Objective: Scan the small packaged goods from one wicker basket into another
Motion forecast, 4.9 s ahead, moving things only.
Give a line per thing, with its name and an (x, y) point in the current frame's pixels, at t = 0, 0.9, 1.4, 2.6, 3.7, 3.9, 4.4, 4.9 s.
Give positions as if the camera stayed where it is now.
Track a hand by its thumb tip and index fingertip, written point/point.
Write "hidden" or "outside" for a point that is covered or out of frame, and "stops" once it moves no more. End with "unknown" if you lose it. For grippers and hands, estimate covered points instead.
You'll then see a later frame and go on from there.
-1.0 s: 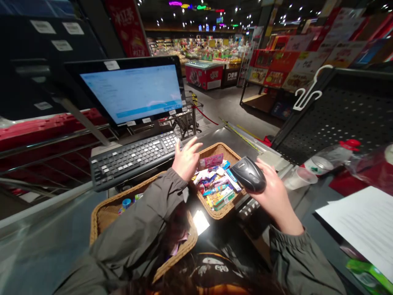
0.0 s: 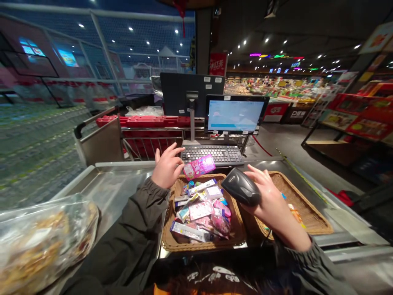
black barcode scanner: (241, 187) (237, 193) (232, 196) (308, 199) (328, 206) (335, 207) (289, 192) (239, 193)
flat bright pink packet: (199, 167) (197, 189) (187, 196) (178, 188) stops
pale pink candy stick pack: hidden hidden hidden hidden hidden (281, 194) (244, 162) (199, 163)
left hand: (183, 164)/(183, 170) (183, 184)/(184, 189) (175, 193)/(175, 198) (256, 198)/(254, 192) (271, 207)/(273, 202) (275, 192)/(278, 190) (233, 162)/(233, 157) (189, 166)/(189, 158)
right hand: (243, 199)/(237, 184) (238, 205)/(235, 192) (235, 207)/(229, 196) (302, 206)/(307, 195) (322, 212)/(325, 204) (325, 213)/(330, 203) (285, 201)/(284, 187) (243, 204)/(235, 189)

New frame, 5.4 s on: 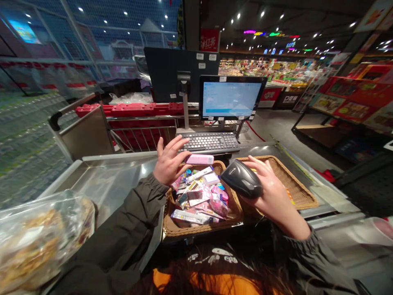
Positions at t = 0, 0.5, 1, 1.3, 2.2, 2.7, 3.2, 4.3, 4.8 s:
black barcode scanner: (241, 179) (243, 179) (251, 183) (268, 186) (348, 195) (335, 188) (337, 189) (332, 187) (291, 172)
pale pink candy stick pack: (200, 159) (210, 175) (214, 180) (216, 183) stops
orange tube with yellow cap: hidden hidden hidden hidden (286, 192) (286, 192) (286, 192) (290, 177) (256, 140)
left hand: (191, 163)/(190, 156) (204, 175)/(204, 171) (211, 182)/(211, 178) (221, 180)/(224, 173) (277, 186)/(277, 188) (277, 186)/(287, 181) (276, 187)/(282, 182) (280, 174)/(279, 173) (241, 141)/(241, 141)
right hand: (241, 190)/(238, 176) (243, 189)/(240, 179) (253, 193)/(249, 180) (268, 194)/(267, 182) (337, 198)/(349, 188) (326, 193)/(335, 183) (327, 194)/(335, 183) (323, 193)/(330, 182) (290, 180)/(287, 168)

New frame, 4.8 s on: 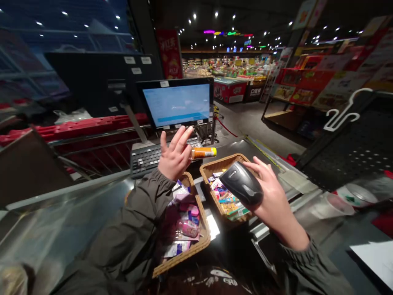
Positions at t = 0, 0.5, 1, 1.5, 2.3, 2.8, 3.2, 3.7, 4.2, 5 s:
black barcode scanner: (242, 183) (195, 202) (193, 201) (198, 204) (272, 184) (282, 184) (280, 183) (281, 186) (243, 188) (188, 206)
orange tube with yellow cap: (204, 152) (153, 169) (156, 183) (174, 222) (179, 242) stops
blue and red candy packet: hidden hidden hidden hidden hidden hidden hidden (236, 170) (203, 159) (138, 187)
left hand: (191, 155)/(191, 154) (131, 177)/(134, 176) (135, 194)/(138, 191) (157, 225)/(159, 219) (209, 209)/(211, 194) (233, 179)/(231, 173) (233, 180)/(233, 176) (228, 171)/(230, 171) (192, 167)/(190, 167) (136, 193)/(137, 189)
right hand: (242, 191)/(238, 178) (198, 214)/(188, 199) (194, 216)/(190, 201) (200, 217)/(196, 204) (265, 193)/(268, 181) (275, 192)/(279, 178) (274, 191)/(278, 179) (275, 194)/(278, 182) (241, 198)/(238, 183) (193, 216)/(184, 202)

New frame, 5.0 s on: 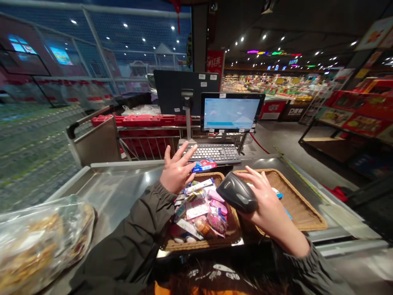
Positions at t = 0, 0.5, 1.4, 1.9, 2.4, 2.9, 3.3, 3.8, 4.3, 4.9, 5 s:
black barcode scanner: (237, 193) (236, 192) (226, 201) (292, 199) (329, 207) (328, 204) (310, 197) (261, 185) (244, 185) stops
blue and red candy packet: (204, 166) (203, 171) (189, 208) stops
white and pink carded candy: hidden hidden hidden hidden hidden (270, 190) (275, 172) (237, 157) (218, 159) (215, 170) (215, 174)
left hand: (195, 171)/(195, 169) (195, 176)/(195, 175) (180, 216)/(181, 213) (245, 200)/(244, 188) (273, 200)/(267, 191) (269, 194)/(268, 186) (267, 174)/(264, 168) (229, 164)/(224, 154) (209, 167)/(206, 157) (209, 177)/(206, 169) (209, 180)/(206, 172)
right hand: (240, 202)/(234, 188) (238, 204)/(234, 190) (229, 211)/(224, 197) (289, 208)/(290, 196) (321, 213)/(325, 199) (321, 209)/(325, 198) (306, 203)/(306, 192) (260, 195)/(259, 182) (243, 197)/(241, 182) (247, 196)/(244, 183) (247, 197)/(243, 184)

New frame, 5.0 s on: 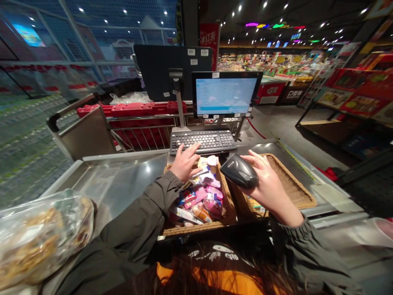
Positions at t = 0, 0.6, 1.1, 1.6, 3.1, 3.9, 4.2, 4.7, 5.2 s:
black barcode scanner: (239, 171) (241, 176) (260, 174) (303, 175) (280, 165) (228, 169) (230, 171) (223, 174) (222, 185)
white and pink carded candy: (209, 161) (208, 170) (215, 173) hidden hidden hidden hidden hidden hidden
white stick pack with purple ends: hidden hidden hidden hidden (253, 142) (198, 140) (200, 142) (193, 166) (199, 195)
left hand: (203, 168)/(200, 160) (202, 175)/(201, 170) (214, 175)/(214, 167) (250, 178)/(250, 170) (240, 144)/(236, 145) (187, 146)/(187, 145) (189, 148)/(188, 147) (185, 170)/(184, 169) (191, 199)/(191, 196)
right hand: (240, 182)/(236, 170) (243, 186)/(238, 174) (260, 183)/(259, 172) (297, 181)/(300, 171) (275, 172)/(276, 161) (229, 180)/(224, 167) (231, 182)/(227, 168) (226, 185)/(221, 173) (224, 195)/(219, 183)

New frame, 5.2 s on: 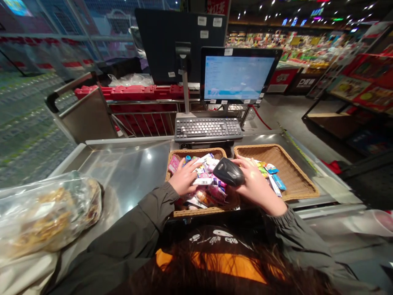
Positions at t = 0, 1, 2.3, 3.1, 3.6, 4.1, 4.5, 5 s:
black barcode scanner: (229, 172) (315, 192) (329, 183) (244, 164) (229, 168) (229, 170) (222, 174) (236, 174)
round white-pink lollipop: hidden hidden (284, 143) (210, 129) (190, 136) (186, 153) (179, 162) hidden
left hand: (197, 185)/(196, 181) (271, 170)/(272, 163) (278, 139)/(276, 142) (201, 123)/(201, 127) (181, 131)/(181, 135) (178, 148)/(179, 152) (173, 157)/(175, 161) (197, 153)/(197, 149)
right hand: (231, 182)/(227, 170) (309, 198)/(311, 187) (321, 188)/(328, 178) (248, 172)/(244, 160) (234, 178)/(227, 164) (232, 180)/(227, 168) (225, 184)/(220, 173) (238, 183)/(234, 170)

